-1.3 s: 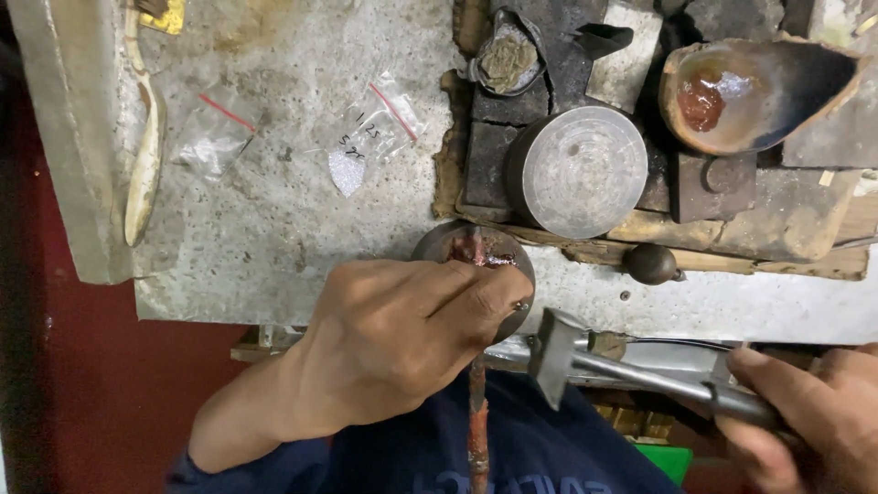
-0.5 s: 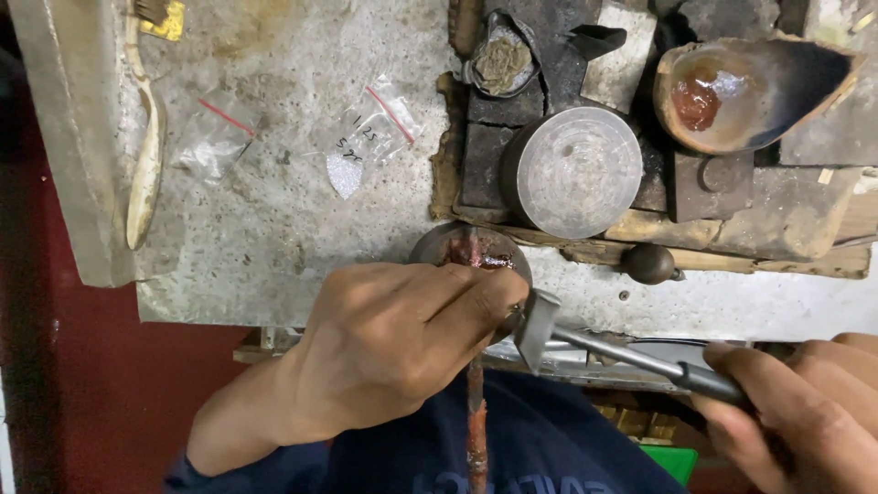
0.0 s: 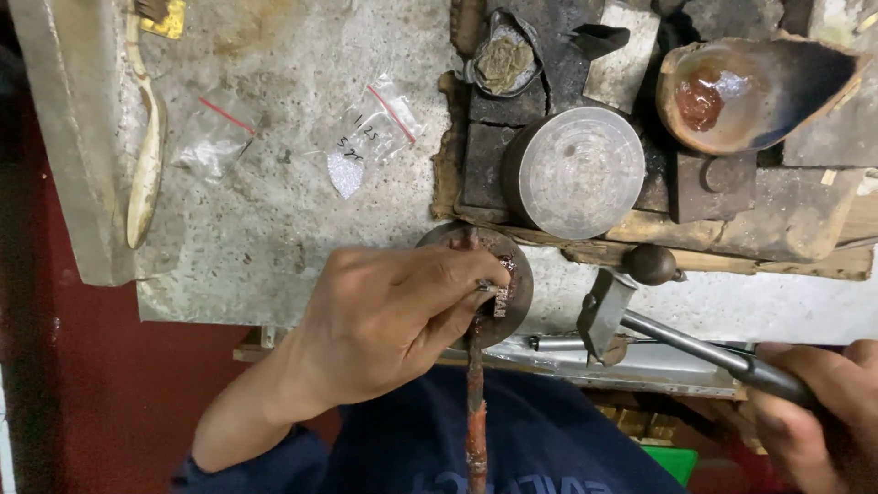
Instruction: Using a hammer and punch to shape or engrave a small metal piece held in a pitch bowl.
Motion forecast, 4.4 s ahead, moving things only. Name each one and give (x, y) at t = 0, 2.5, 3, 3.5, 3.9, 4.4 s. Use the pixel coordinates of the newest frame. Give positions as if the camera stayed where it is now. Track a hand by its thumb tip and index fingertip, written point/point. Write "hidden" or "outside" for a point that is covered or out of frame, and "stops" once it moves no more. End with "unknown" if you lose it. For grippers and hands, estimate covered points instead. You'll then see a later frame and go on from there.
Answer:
small steel hammer with black grip: (700, 350) hidden (629, 320) (664, 342) (669, 337) (660, 333)
thin metal punch: (487, 288) (479, 274) (479, 278) (478, 283) (471, 278) (469, 278)
left hand: (483, 286)/(498, 276) (480, 278)/(449, 302) (494, 287)/(450, 321) (475, 288)/(493, 279) (472, 286)/(484, 270) (466, 285)/(476, 272)

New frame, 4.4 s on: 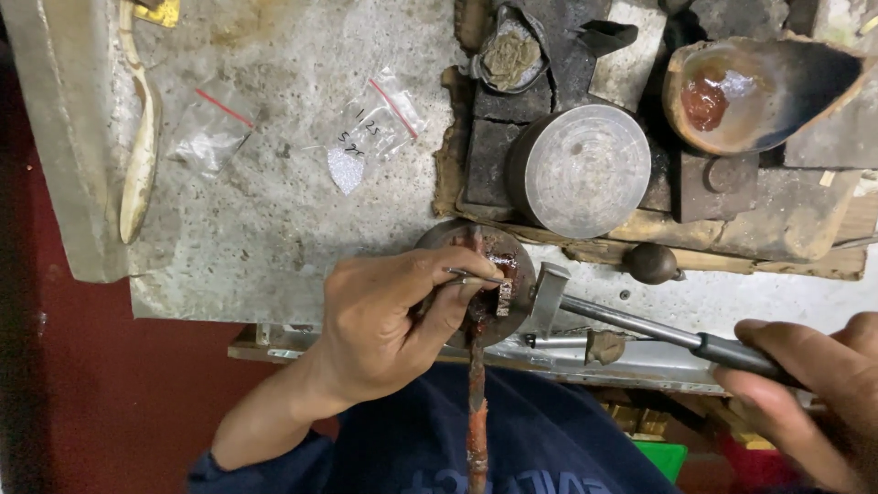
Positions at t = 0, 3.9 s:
small steel hammer with black grip: (658, 331) (616, 338)
left hand: (471, 283)/(480, 270) (519, 294)/(453, 330)
right hand: (734, 385)/(744, 327) (710, 400)/(733, 320)

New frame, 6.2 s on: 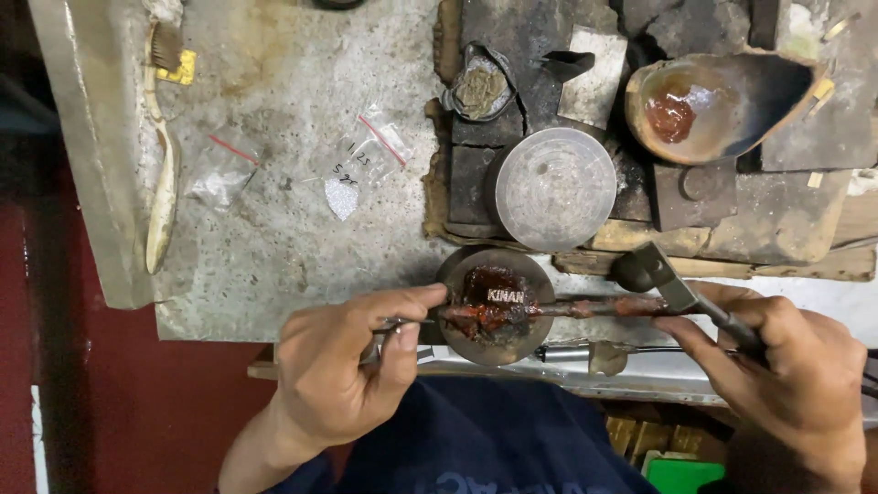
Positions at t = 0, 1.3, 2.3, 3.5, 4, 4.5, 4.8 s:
small steel hammer with black grip: (713, 313) (827, 290) (753, 256) (586, 210) (596, 229) (613, 327) (620, 354)
thin metal punch: (398, 324) (475, 260) (474, 254) (477, 263) (483, 270) hidden hidden
left hand: (414, 328)/(417, 305) (474, 272)/(481, 265) (467, 264)/(490, 263) (469, 269)/(494, 268) (472, 274)/(492, 273) (479, 299)/(483, 289) (489, 299)/(483, 298)
right hand: (671, 321)/(743, 330) (734, 316)/(774, 356) (794, 309)/(797, 295) (655, 221)/(646, 190) (686, 244)/(688, 220) (710, 386)/(708, 293) (690, 396)/(711, 318)

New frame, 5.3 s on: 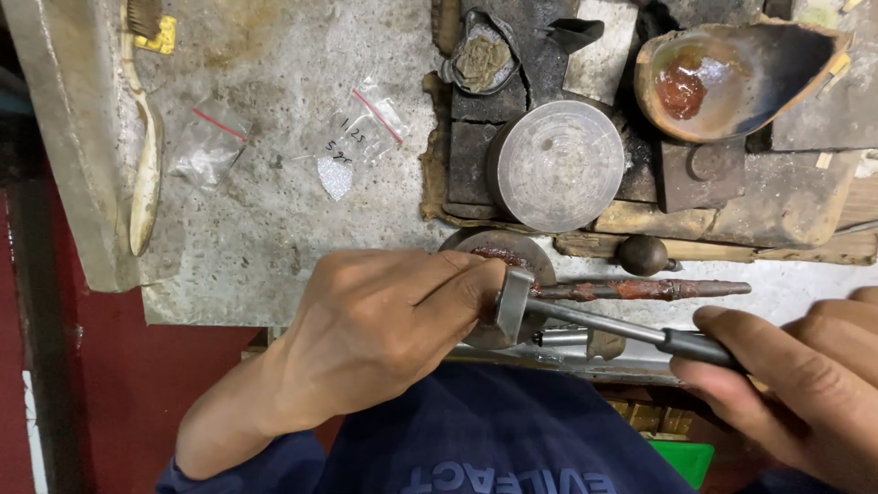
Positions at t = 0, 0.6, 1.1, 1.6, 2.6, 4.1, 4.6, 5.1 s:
small steel hammer with black grip: (624, 329) (686, 361) (676, 357) (664, 362) (730, 297) (786, 284) (840, 325) (824, 335)
thin metal punch: hidden (471, 255) (478, 261) (434, 270) (344, 289) (196, 386) hidden hidden
round pitch block with rod handle and metal nameplate: (498, 284) (498, 284) (498, 284) (498, 284) (498, 291) (509, 299) stops
left hand: (498, 277)/(494, 278) (464, 269)/(482, 263) (473, 269)/(495, 260) (468, 265)/(495, 273) (358, 298)/(390, 300) (179, 416)/(208, 400) (221, 321)/(228, 300) (236, 212)/(250, 160)
right hand: (694, 381)/(719, 307) (762, 411)/(763, 341) (771, 414)/(755, 337) (736, 408)/(748, 333) (734, 336)/(758, 329) (708, 269)/(723, 291) (800, 286)/(806, 315) (774, 299)/(783, 333)

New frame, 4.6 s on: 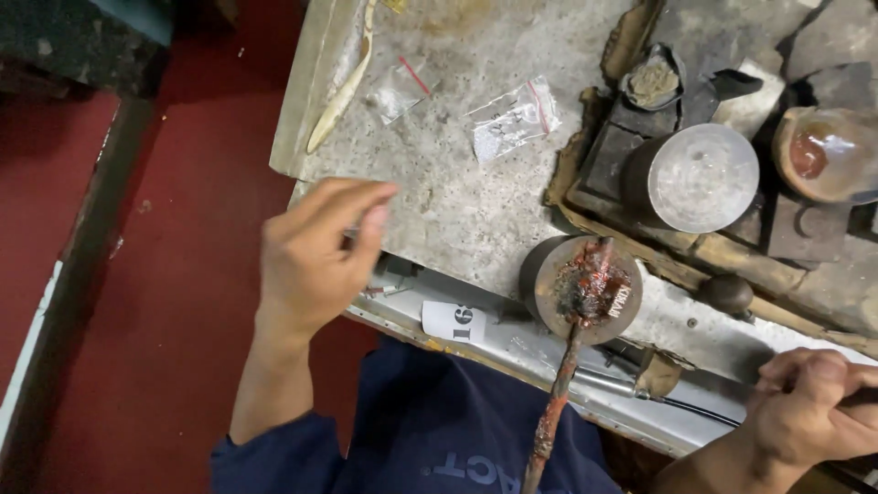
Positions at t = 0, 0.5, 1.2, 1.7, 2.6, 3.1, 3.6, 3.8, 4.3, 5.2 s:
small steel hammer with black grip: (861, 397) (846, 400) (841, 399) (866, 386) (865, 388) (835, 378) (831, 375) (824, 375) stops
thin metal punch: hidden hidden (410, 116) (391, 220) (398, 248) (625, 99) (676, 63) (680, 123) (684, 159) (677, 161)
left hand: (381, 203)/(393, 188) (412, 134)/(452, 94) (399, 154)/(411, 135) (412, 278)/(385, 238) (394, 256)/(390, 244) (624, 122)/(631, 106) (689, 71)/(694, 57) (711, 128)/(721, 113) (724, 159)/(741, 143) (716, 154)/(736, 140)
right hand: (830, 354)/(830, 384) (805, 359)/(807, 393) (797, 357)/(802, 392) (780, 354)/(784, 393) (767, 358)/(784, 398) (752, 352)/(770, 389) stops

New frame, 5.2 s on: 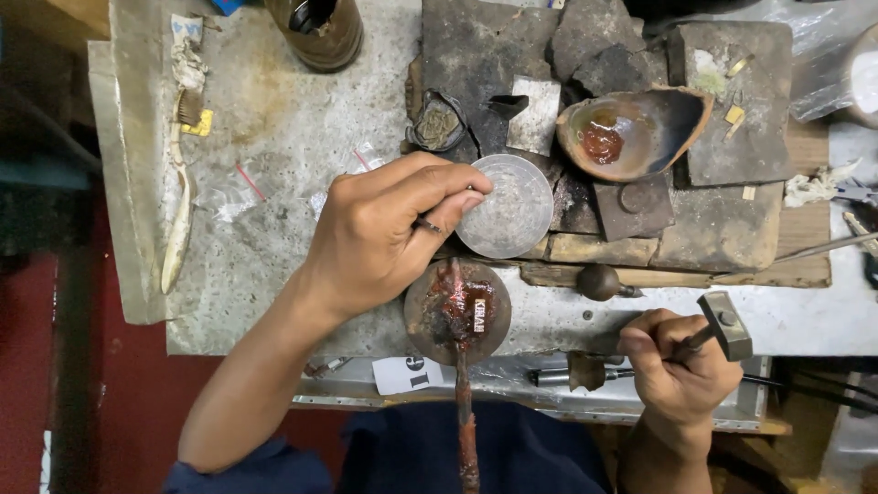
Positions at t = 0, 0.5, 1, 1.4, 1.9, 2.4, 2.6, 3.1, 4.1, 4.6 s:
small steel hammer with black grip: (701, 338) (705, 338) (701, 337) (707, 339) (711, 340) (711, 342) (709, 341) (586, 347) (719, 283) (685, 278)
thin metal punch: (442, 217) (441, 219) (435, 337) (441, 331) (446, 331) (448, 333) (446, 334) (448, 340) (404, 284) (407, 142)
left hand: (473, 199)/(484, 181) (470, 197)/(484, 183) (461, 309)/(467, 295) (469, 303)/(472, 290) (470, 304)/(475, 290) (466, 298)/(476, 294) (476, 304)/(476, 294) (468, 302)/(476, 303) (444, 261)/(455, 249) (424, 140)/(425, 122)
right hand: (635, 329)/(668, 359) (631, 330)/(667, 363) (638, 340)/(667, 359) (644, 344)/(665, 352) (647, 347)/(667, 353) (646, 347)/(666, 354) (646, 347)/(667, 354) (628, 370)/(630, 323) (718, 315)/(720, 288) (691, 309)/(698, 287)

